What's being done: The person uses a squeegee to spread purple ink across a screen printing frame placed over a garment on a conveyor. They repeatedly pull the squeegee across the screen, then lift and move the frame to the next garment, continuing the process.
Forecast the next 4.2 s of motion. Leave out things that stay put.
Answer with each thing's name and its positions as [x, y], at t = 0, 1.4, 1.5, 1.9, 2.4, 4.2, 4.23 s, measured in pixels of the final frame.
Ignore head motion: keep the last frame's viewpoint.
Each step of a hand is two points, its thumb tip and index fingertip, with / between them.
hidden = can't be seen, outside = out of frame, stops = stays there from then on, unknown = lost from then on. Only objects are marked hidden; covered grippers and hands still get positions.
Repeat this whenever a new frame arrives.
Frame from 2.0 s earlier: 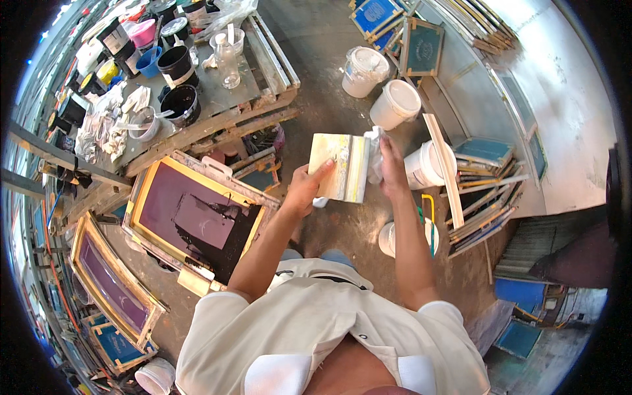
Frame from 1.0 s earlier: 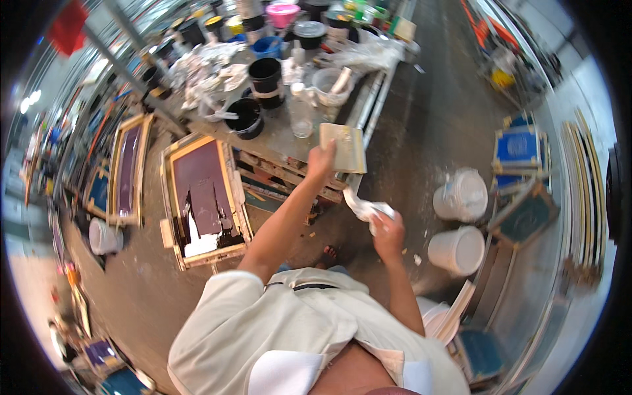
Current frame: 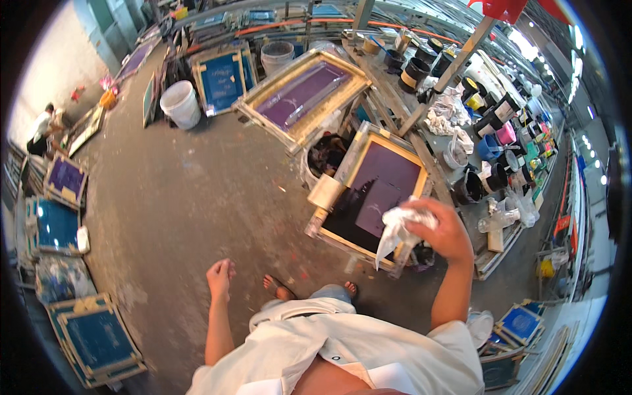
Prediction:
white cleaning rag: [400, 225] [478, 36] [478, 41] [433, 72] hidden [413, 52] [413, 52]
left hand: [227, 260]/[232, 261] [196, 170]/[197, 176] [197, 165]/[198, 171] [198, 179]/[198, 185] [206, 174]/[206, 180] [292, 39]/[294, 41] [296, 39]/[298, 40]
right hand: [408, 226]/[408, 208] [479, 23]/[487, 26] [479, 26]/[488, 29] [438, 67]/[448, 67] [428, 64]/[429, 69] [234, 164]/[231, 165] [234, 163]/[230, 165]

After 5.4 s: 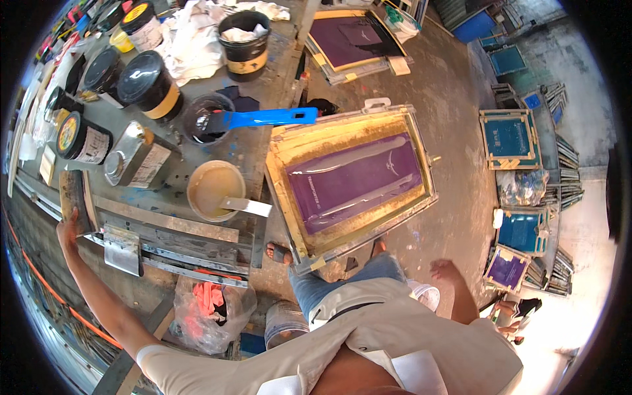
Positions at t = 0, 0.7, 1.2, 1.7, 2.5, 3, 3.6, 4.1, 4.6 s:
gray-stained wooden squeegee: [77, 200] [422, 232] [425, 197] [546, 242] [538, 285] [518, 341] [481, 387] outside outside
purple printing screen with yellow-taped frame: [353, 184] [351, 174] [376, 163] [469, 278] [506, 316] [478, 359] outside outside outside
left hand: [75, 210]/[74, 213] [334, 271]/[327, 269] [424, 190]/[410, 194] [515, 239]/[506, 245] [538, 280]/[533, 281] [513, 334]/[507, 334] [475, 379]/[470, 378] outside outside
right hand: [433, 264]/[431, 263] [349, 99]/[342, 93] [324, 70]/[318, 67] [464, 256]/[458, 254] [508, 338]/[503, 339] [483, 374]/[478, 374] outside outside outside

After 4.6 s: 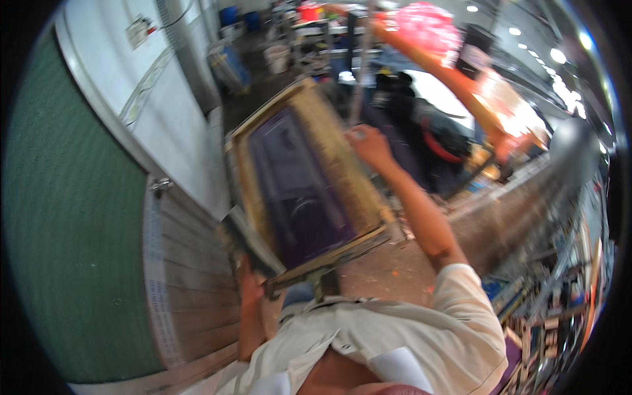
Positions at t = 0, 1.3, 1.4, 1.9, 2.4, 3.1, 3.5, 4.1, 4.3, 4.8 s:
gray-stained wooden squeegee: [252, 244] [212, 43] [222, 34] [234, 28] [242, 21] [290, 10] [323, 3] [362, 1] [374, 3] [412, 13]
purple printing screen with yellow-taped frame: [299, 188] [257, 33] [265, 28] [273, 30] [266, 24] [299, 9] outside outside outside [401, 8]
left hand: [265, 272]/[251, 254] [206, 42]/[210, 45] [214, 32]/[217, 36] [228, 27]/[232, 30] [237, 20]/[242, 24] [287, 8]/[290, 14] [320, 1]/[322, 6] outside/[361, 5] [372, 0]/[374, 6] [411, 9]/[413, 17]
right hand: [346, 134]/[353, 133] [285, 22]/[287, 25] [293, 19]/[294, 22] [286, 25]/[288, 27] [271, 25]/[275, 27] [306, 12]/[308, 15] [334, 4]/[335, 7] [365, 4]/[367, 7] [372, 5]/[373, 8] [387, 15]/[388, 17]

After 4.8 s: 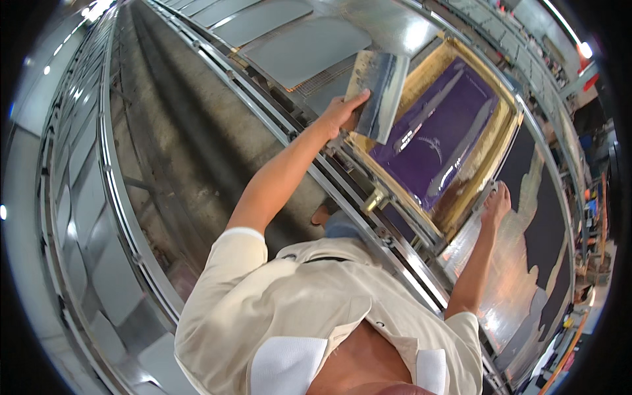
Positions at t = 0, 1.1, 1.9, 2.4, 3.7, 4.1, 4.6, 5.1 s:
gray-stained wooden squeegee: [376, 96] [409, 150] [386, 112] [416, 126] [451, 108] [397, 165] [434, 129] [460, 101]
purple printing screen with yellow-taped frame: [436, 133] [415, 138] [411, 135] [412, 138] stops
left hand: [367, 91]/[368, 101] [405, 134]/[416, 147] [381, 121]/[371, 114] [406, 134]/[398, 128] [444, 103]/[444, 98] [381, 155]/[391, 151] [420, 121]/[423, 117] [451, 97]/[451, 91]
right hand: [501, 181]/[499, 180] [460, 183]/[460, 188] [461, 181]/[459, 185] [459, 185]/[459, 187] [457, 120]/[462, 121] [407, 183]/[414, 171] [440, 143]/[445, 141] [463, 115]/[468, 113]

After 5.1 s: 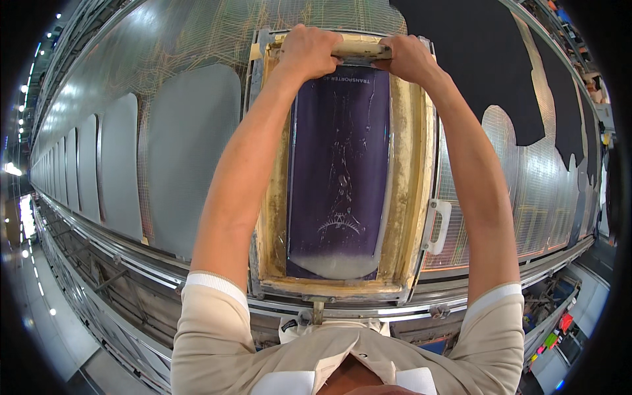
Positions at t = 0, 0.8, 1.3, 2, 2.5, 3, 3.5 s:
gray-stained wooden squeegee: [355, 49] [345, 260] [320, 274] [203, 265] [197, 107] [204, 75] [197, 244]
purple printing screen with yellow-taped frame: [339, 168] [340, 183] [316, 173] [192, 175] stops
left hand: [338, 60]/[330, 49] [315, 262]/[320, 250] [288, 274]/[293, 266] [188, 262]/[190, 256] [180, 117]/[184, 108] [192, 85]/[189, 79] [182, 243]/[185, 237]
right hand: [377, 65]/[381, 53] [432, 209]/[446, 196] [446, 181]/[441, 186] [288, 169]/[297, 164] [221, 125]/[236, 105] [218, 80]/[228, 71] [216, 251]/[209, 239]

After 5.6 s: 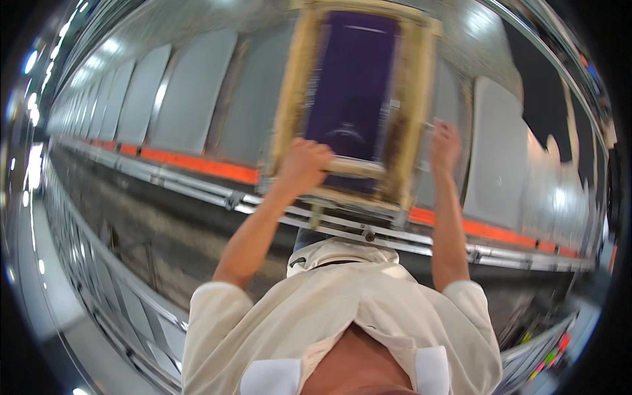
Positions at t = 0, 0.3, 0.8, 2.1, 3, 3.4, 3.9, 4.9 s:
gray-stained wooden squeegee: [345, 164] [265, 159] [271, 139] [277, 152] [213, 147] [181, 164] [206, 59] [184, 145]
purple printing screen with yellow-taped frame: [352, 99] [285, 90] [283, 101] [278, 98] [221, 91] [185, 95] [192, 95] [192, 95]
left hand: [322, 174]/[330, 160] [249, 164]/[254, 153] [255, 141]/[261, 135] [260, 150]/[266, 142] [200, 154]/[205, 146] [173, 167]/[175, 159] [195, 68]/[198, 62] [177, 144]/[181, 138]
right hand: [438, 123]/[439, 125] [361, 102]/[364, 107] [358, 107]/[365, 111] [294, 157]/[297, 141] [297, 90]/[307, 95] [248, 88]/[256, 95] [228, 67]/[243, 64] [195, 146]/[192, 137]

